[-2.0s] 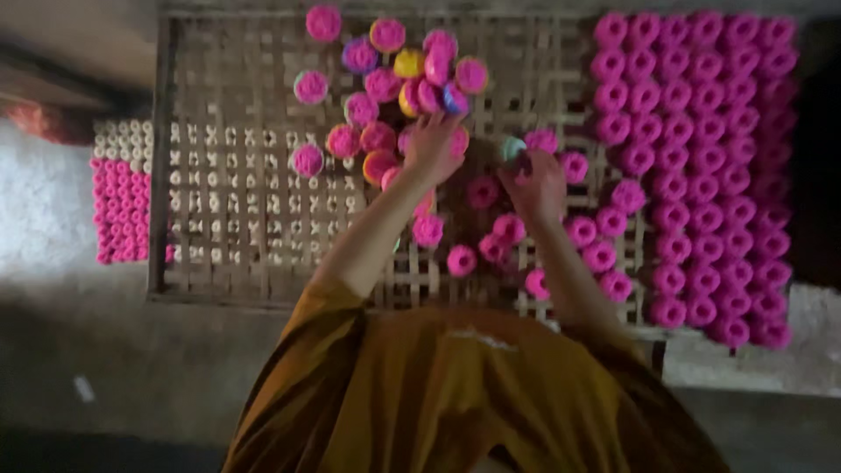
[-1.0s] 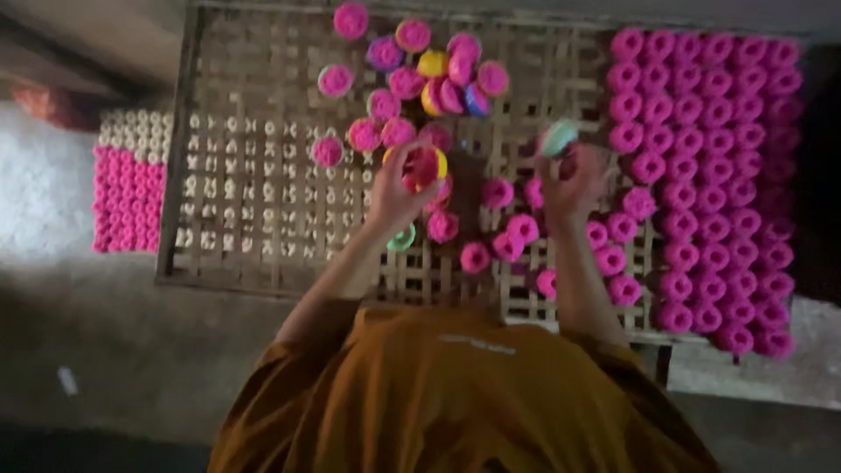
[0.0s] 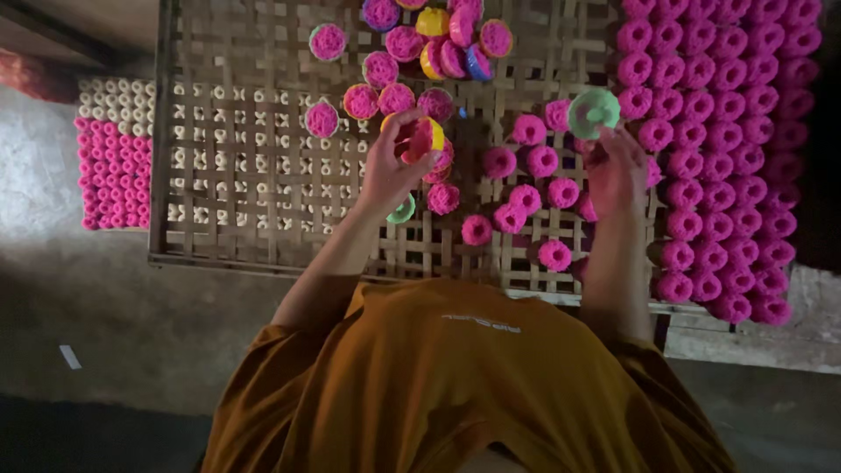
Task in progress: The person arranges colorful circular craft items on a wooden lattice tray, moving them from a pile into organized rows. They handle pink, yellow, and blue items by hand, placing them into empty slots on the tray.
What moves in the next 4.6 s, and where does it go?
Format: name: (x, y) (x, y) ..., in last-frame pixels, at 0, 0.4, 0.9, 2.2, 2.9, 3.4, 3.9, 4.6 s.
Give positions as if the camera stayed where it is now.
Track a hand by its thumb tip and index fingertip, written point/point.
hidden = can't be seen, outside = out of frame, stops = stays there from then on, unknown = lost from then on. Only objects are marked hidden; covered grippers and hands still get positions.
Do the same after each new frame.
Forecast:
mint green mold: (593, 113) (481, 174) hidden hidden hidden hidden hidden hidden
yellow mold: (424, 137) (418, 126) (472, 114) (376, 180) (376, 180) (376, 180) hidden hidden
yellow mold: (440, 155) (440, 155) (440, 155) (441, 133) (552, 82) (410, 173) (409, 178) (407, 185)
mint green mold: (435, 104) (435, 104) (435, 104) (435, 104) (407, 66) (397, 51) (469, 100) (545, 23)
left hand: (437, 157)/(422, 116) (432, 142)/(397, 87) (486, 175)/(455, 79) (463, 167)/(469, 110) (443, 137)/(434, 87) (407, 74)/(373, 31) (443, 166)/(418, 91) (424, 219)/(445, 187)
right hand: (608, 136)/(603, 125) (494, 175)/(487, 165) (505, 131)/(506, 112) (478, 141)/(469, 133) (518, 99)/(547, 85) (437, 169)/(437, 163) (489, 118)/(496, 99) (581, 62)/(591, 56)

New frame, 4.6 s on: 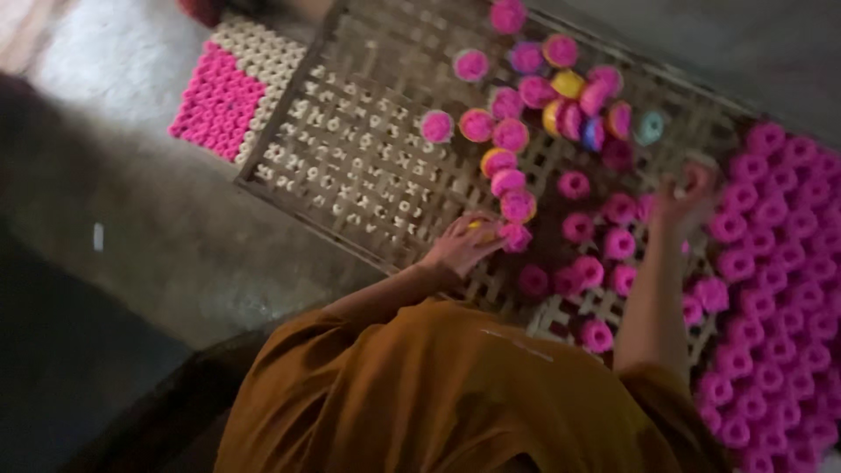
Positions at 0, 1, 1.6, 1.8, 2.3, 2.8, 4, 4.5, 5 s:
mint green mold: (649, 127) (725, 155) (728, 188) (653, 206) (483, 236) (483, 236) (483, 236) hidden hidden
blue mold: (593, 133) (593, 133) (613, 125) (618, 123) (500, 175) (702, 180) (542, 222) (518, 213) (518, 213)
pink mold: (594, 99) (594, 99) (594, 99) (594, 99) (594, 99) (594, 99) (621, 103) (624, 150) (708, 195)
left hand: (470, 261)/(502, 240) (529, 209)/(544, 180) (590, 139)/(605, 112) (599, 139)/(599, 119) (497, 190)/(506, 152) (579, 232)/(595, 156) (621, 117)/(623, 88) (603, 160)/(626, 122) (534, 146)/(561, 115)
right hand: (670, 174)/(682, 172) (682, 166)/(703, 157) (730, 200)/(730, 192) (658, 214)/(658, 203) (495, 239)/(501, 216) (669, 211)/(691, 195) (523, 233)/(525, 206) (626, 177)/(619, 159) (719, 217)/(714, 224)

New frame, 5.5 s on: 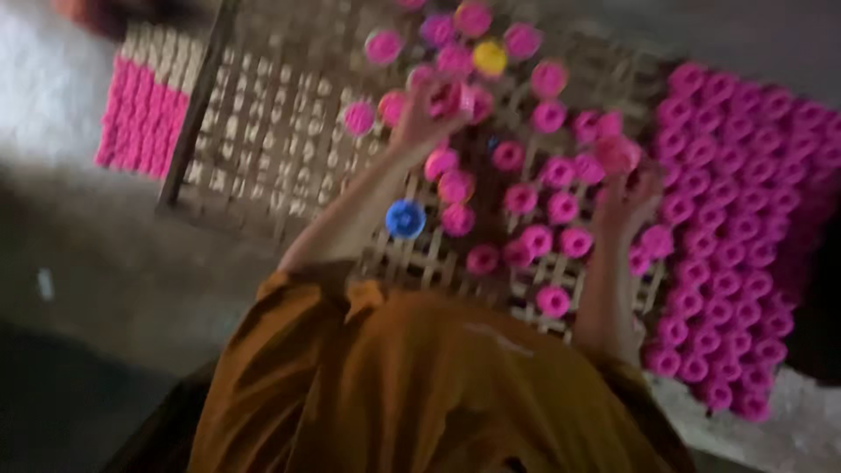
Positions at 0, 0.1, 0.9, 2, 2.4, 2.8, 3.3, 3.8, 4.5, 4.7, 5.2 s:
pink mold: (618, 155) (513, 165) (429, 196) (429, 196) hidden hidden hidden hidden hidden hidden hidden
coral pink mold: (453, 101) (432, 65) (533, 104) (524, 140) (424, 208) stops
yellow mold: (479, 73) (479, 73) (479, 73) (426, 80) (434, 126) (546, 87) (537, 116) (551, 92) (553, 81) (543, 107) hidden
yellow mold: (445, 118) (445, 118) (445, 118) (445, 118) hidden hidden hidden (437, 104) (417, 98) (419, 110) (494, 135)
left hand: (470, 94)/(460, 53) (452, 88)/(440, 43) (508, 142)/(536, 61) (445, 106)/(422, 52) (451, 151)/(451, 96) (467, 139)/(473, 76) (454, 117)/(444, 89) (430, 109)/(429, 91) (408, 106)/(406, 85) (413, 110)/(412, 90) (482, 143)/(495, 108)
right hand: (612, 154)/(616, 152) (543, 165)/(530, 156) (545, 121)/(548, 108) (526, 147)/(529, 127) (467, 177)/(470, 157) (532, 117)/(552, 98) (501, 122)/(534, 103) (526, 122)/(558, 108) (544, 85)/(570, 93) (542, 88)/(552, 105) (528, 142)/(503, 144)

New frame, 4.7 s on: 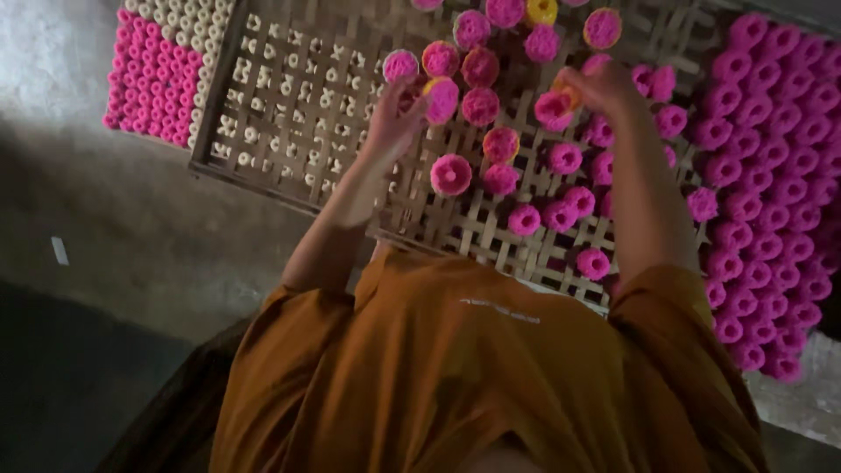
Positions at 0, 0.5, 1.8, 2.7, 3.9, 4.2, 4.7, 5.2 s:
yellow mold: (439, 100) (520, 129) (510, 183) (468, 212) (460, 201) (478, 160) (479, 140) (471, 118)
pink ring-shaped piece: hidden hidden hidden hidden hidden (504, 137) (501, 127) (538, 95)
left hand: (429, 96)/(428, 75) (503, 136)/(517, 98) (490, 172)/(517, 149) (472, 170)/(508, 176) (464, 160)/(496, 171) (460, 135)/(489, 151) (471, 123)/(482, 128) (465, 104)/(470, 102)
right hand: (564, 77)/(572, 95) (549, 136)/(523, 137) (545, 187)/(544, 174) (492, 215)/(480, 199) (480, 205)/(475, 195) (537, 135)/(519, 112) (511, 140)/(524, 112) (536, 95)/(550, 68)

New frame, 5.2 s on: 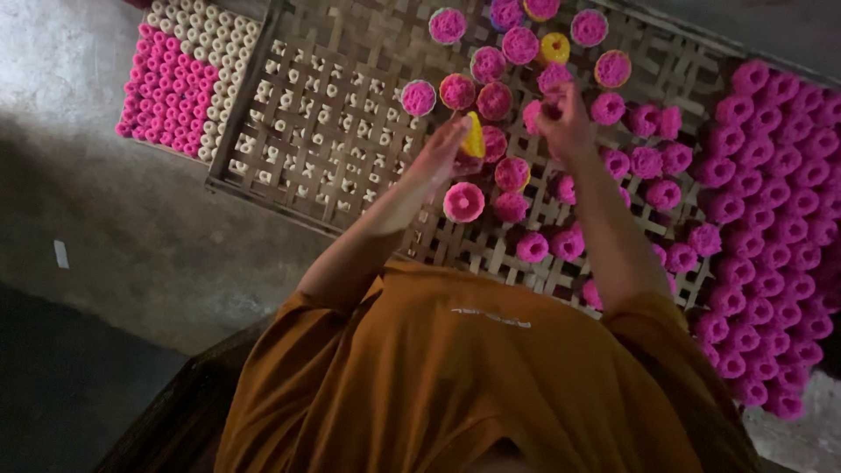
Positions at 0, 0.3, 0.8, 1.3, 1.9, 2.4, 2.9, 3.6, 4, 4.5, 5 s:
yellow mold: (472, 135) (421, 144) (436, 154) (473, 179) (472, 174) hidden hidden hidden hidden hidden hidden
orange-yellow mold: (511, 175) (511, 175) (511, 175) (570, 125) (550, 154) (512, 202) outside hidden hidden hidden hidden
coral pink mold: (491, 142) (491, 142) (491, 142) (491, 142) (491, 142) (491, 142) (491, 142) (491, 142) (481, 93) (445, 112) (485, 71)
yellow mold: (453, 149) (453, 149) (453, 149) (453, 149) (453, 149) (453, 149) (453, 149) (453, 149) (446, 112) (432, 120) (419, 127)
left hand: (466, 123)/(471, 122) (407, 132)/(425, 139) (420, 144)/(437, 144) (471, 202)/(471, 154) (478, 206)/(461, 151) (504, 223)/(509, 169) (644, 232)/(666, 173) (519, 175)/(516, 142) (458, 127)/(450, 79) (447, 145)/(472, 112) (419, 162)/(432, 106)
right hand: (534, 117)/(548, 92) (571, 113)/(586, 88) (528, 155)/(526, 152) (562, 145)/(586, 128) (553, 159)/(556, 143) (518, 209)/(516, 196) outside (563, 146)/(581, 110) (499, 93)/(505, 91) (459, 143)/(468, 125) (480, 118)/(511, 97)

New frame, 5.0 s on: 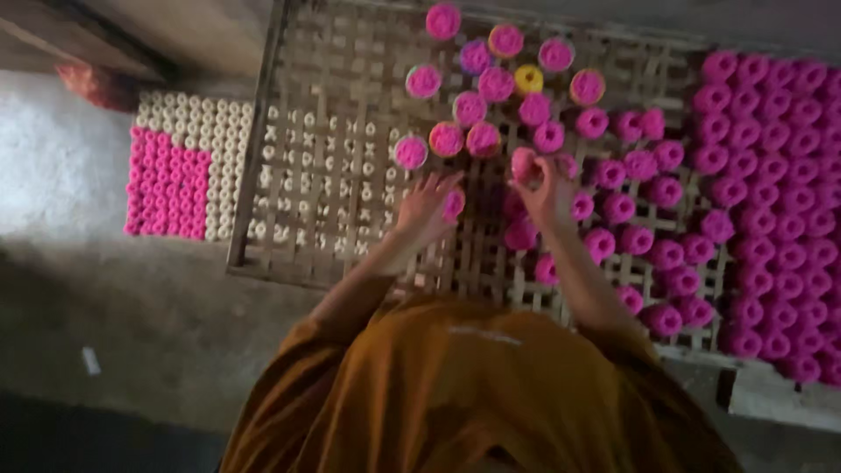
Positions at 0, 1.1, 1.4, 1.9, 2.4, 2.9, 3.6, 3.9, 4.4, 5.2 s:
coral pink mold: (524, 164) (435, 202) (435, 202) (435, 202) (435, 202) (435, 202) (435, 202) hidden hidden (399, 218)
yellow mold: (452, 204) (491, 199) (526, 144) (503, 158) (439, 235) stops
yellow mold: (445, 139) (445, 139) (445, 139) (447, 98) (490, 148) (497, 172) (493, 194) (448, 225) stops
mint green mold: (410, 151) (410, 151) (410, 151) (410, 151) (410, 151) (419, 148) (448, 145) (487, 197) (507, 121) (480, 191)
left hand: (451, 230)/(456, 177) (489, 217)/(494, 170) (461, 166)/(454, 119) (449, 131)/(437, 83) (490, 180)/(496, 127) (436, 155)/(420, 116) (464, 159)/(440, 118) (499, 218)/(491, 156) (460, 197)/(447, 152) (420, 230)/(418, 200)
right hand: (504, 182)/(531, 159) (498, 202)/(496, 189) (523, 167)/(542, 150) (510, 172)/(513, 165) (504, 160)/(495, 158) (486, 179)/(505, 162) (516, 199)/(526, 186) (519, 208)/(515, 192) (505, 148)/(525, 118) (475, 184)/(467, 174)

